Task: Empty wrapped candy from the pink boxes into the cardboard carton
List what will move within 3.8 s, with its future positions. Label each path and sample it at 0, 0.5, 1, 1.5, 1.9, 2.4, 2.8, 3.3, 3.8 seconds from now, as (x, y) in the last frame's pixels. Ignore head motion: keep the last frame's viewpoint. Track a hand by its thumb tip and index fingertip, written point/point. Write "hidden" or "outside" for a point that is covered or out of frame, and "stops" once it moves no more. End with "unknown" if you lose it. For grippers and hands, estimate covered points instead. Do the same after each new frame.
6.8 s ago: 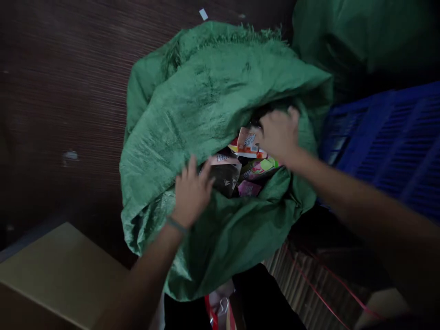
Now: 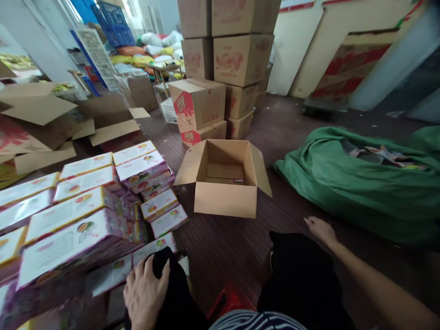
open brown cardboard carton: (225, 174) (225, 175) (235, 197) (250, 202) (251, 198) (262, 202) (257, 202) (249, 202) (241, 202)
pink and yellow grapefruit candy box: (159, 204) (159, 204) (159, 204) (159, 204) (159, 204) (167, 204) (171, 211) (167, 244) outside
left hand: (162, 260)/(151, 257) (159, 262)/(148, 258) (165, 257)/(155, 252) (186, 265)/(177, 258) (160, 240)/(151, 236) (171, 211)/(159, 200) (169, 224)/(163, 205) (170, 254)/(159, 235) outside

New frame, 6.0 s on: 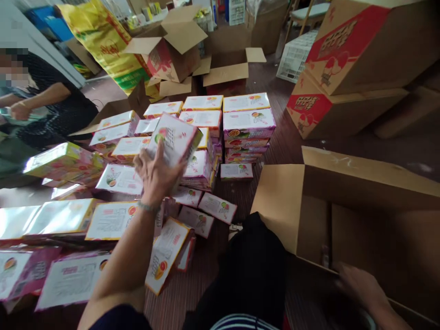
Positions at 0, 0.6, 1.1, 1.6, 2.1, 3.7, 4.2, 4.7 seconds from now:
open brown cardboard carton: hidden (357, 223) (345, 217) hidden hidden (355, 222) (378, 239) (321, 243)
pink and green guava candy box: (218, 207) (220, 205) (240, 190) (126, 176) (112, 201) stops
pink and green guava candy box: (236, 171) (236, 171) (236, 171) (236, 171) (236, 171) (237, 190) (217, 184) (172, 284)
left hand: (185, 166)/(162, 148) (235, 215)/(241, 207) (248, 209)/(234, 183) (164, 198)/(107, 154) (180, 188)/(173, 177) (244, 205)/(235, 186) (220, 203)/(195, 170) (179, 312)/(163, 233)

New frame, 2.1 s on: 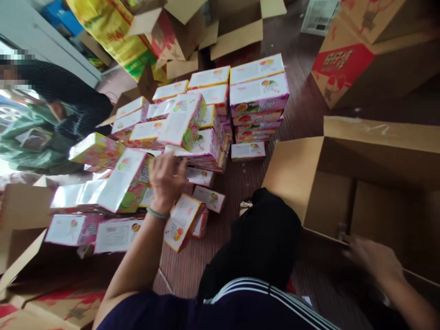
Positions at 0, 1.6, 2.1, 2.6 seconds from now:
open brown cardboard carton: hidden (374, 195) (397, 211) (328, 214)
pink and green guava candy box: (248, 150) (245, 169) (215, 153) (177, 224)
left hand: (183, 161)/(177, 152) (252, 181)/(243, 163) (220, 174)/(196, 144) (181, 249)/(169, 197)

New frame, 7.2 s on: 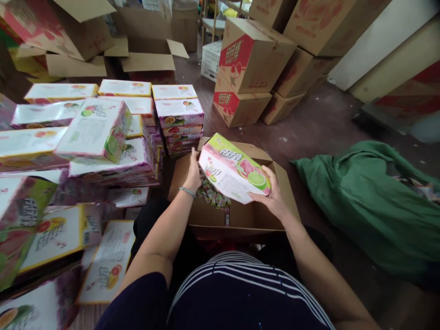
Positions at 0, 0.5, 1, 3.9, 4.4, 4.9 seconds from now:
pink and yellow grapefruit candy box: (109, 261) (109, 261) (110, 279) (214, 220) (238, 220) (257, 220)
pink and green guava candy box: (234, 169) (251, 172) (246, 206) (316, 196) (348, 224) (381, 255)
left hand: (197, 151)/(210, 158) (199, 156)/(207, 162) (130, 256)/(126, 251) (216, 237)/(196, 196) unknown
right hand: (248, 193)/(260, 167) (258, 199)/(274, 178) (255, 222)/(270, 203) (334, 220)/(317, 216) unknown

